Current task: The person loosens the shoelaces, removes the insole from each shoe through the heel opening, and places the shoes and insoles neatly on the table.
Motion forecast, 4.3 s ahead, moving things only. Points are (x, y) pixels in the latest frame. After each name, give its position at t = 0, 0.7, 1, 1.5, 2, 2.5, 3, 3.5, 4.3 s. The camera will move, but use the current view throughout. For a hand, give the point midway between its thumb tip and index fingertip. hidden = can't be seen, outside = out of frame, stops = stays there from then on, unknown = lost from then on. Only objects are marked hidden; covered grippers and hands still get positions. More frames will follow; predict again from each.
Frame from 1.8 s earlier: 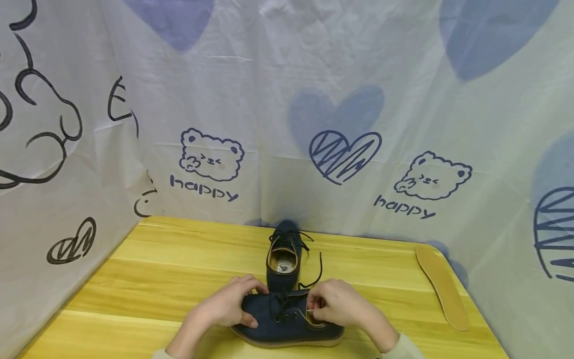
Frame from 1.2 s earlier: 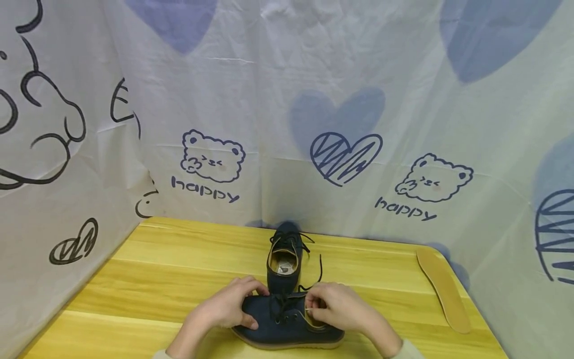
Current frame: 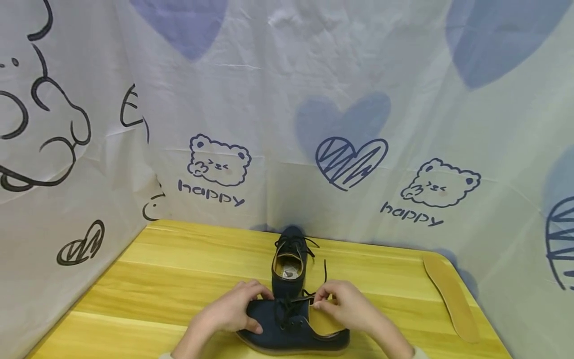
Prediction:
tan insole: (320, 320) (322, 320) (320, 320) (318, 321) (319, 321) (320, 321) (320, 321) (321, 320) (332, 318)
right hand: (311, 299) (322, 301) (318, 304) (318, 323) (321, 323) (325, 321) (329, 319) (336, 317) (353, 313)

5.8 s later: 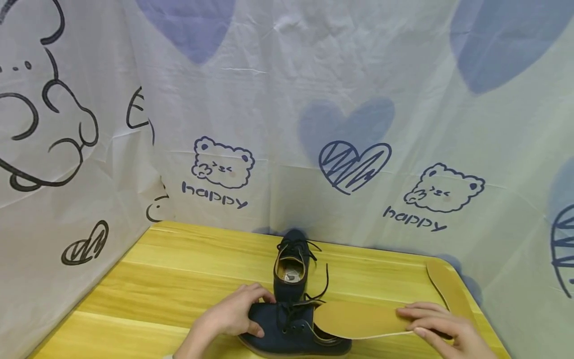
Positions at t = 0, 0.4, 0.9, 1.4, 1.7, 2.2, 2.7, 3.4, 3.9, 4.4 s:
tan insole: (374, 320) (381, 303) (405, 267) (421, 274) (422, 280) (418, 288) (417, 292) stops
right hand: (401, 318) (407, 309) (415, 281) (425, 279) (426, 287) (414, 296) (404, 303) (399, 285) (349, 294) (325, 311)

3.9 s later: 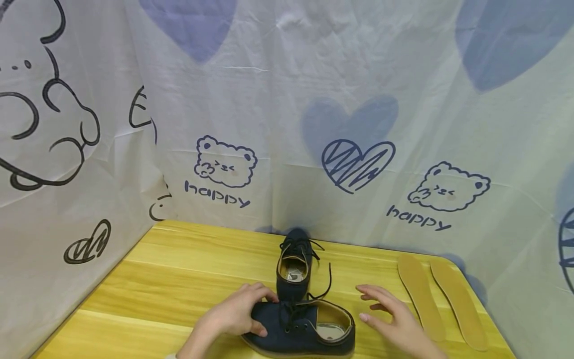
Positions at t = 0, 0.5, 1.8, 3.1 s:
navy lace-up shoe: (298, 330) (296, 330) (265, 326) (245, 279)
left hand: (272, 313) (273, 312) (255, 335) (237, 278)
right hand: (353, 293) (329, 310) (289, 321) (252, 280)

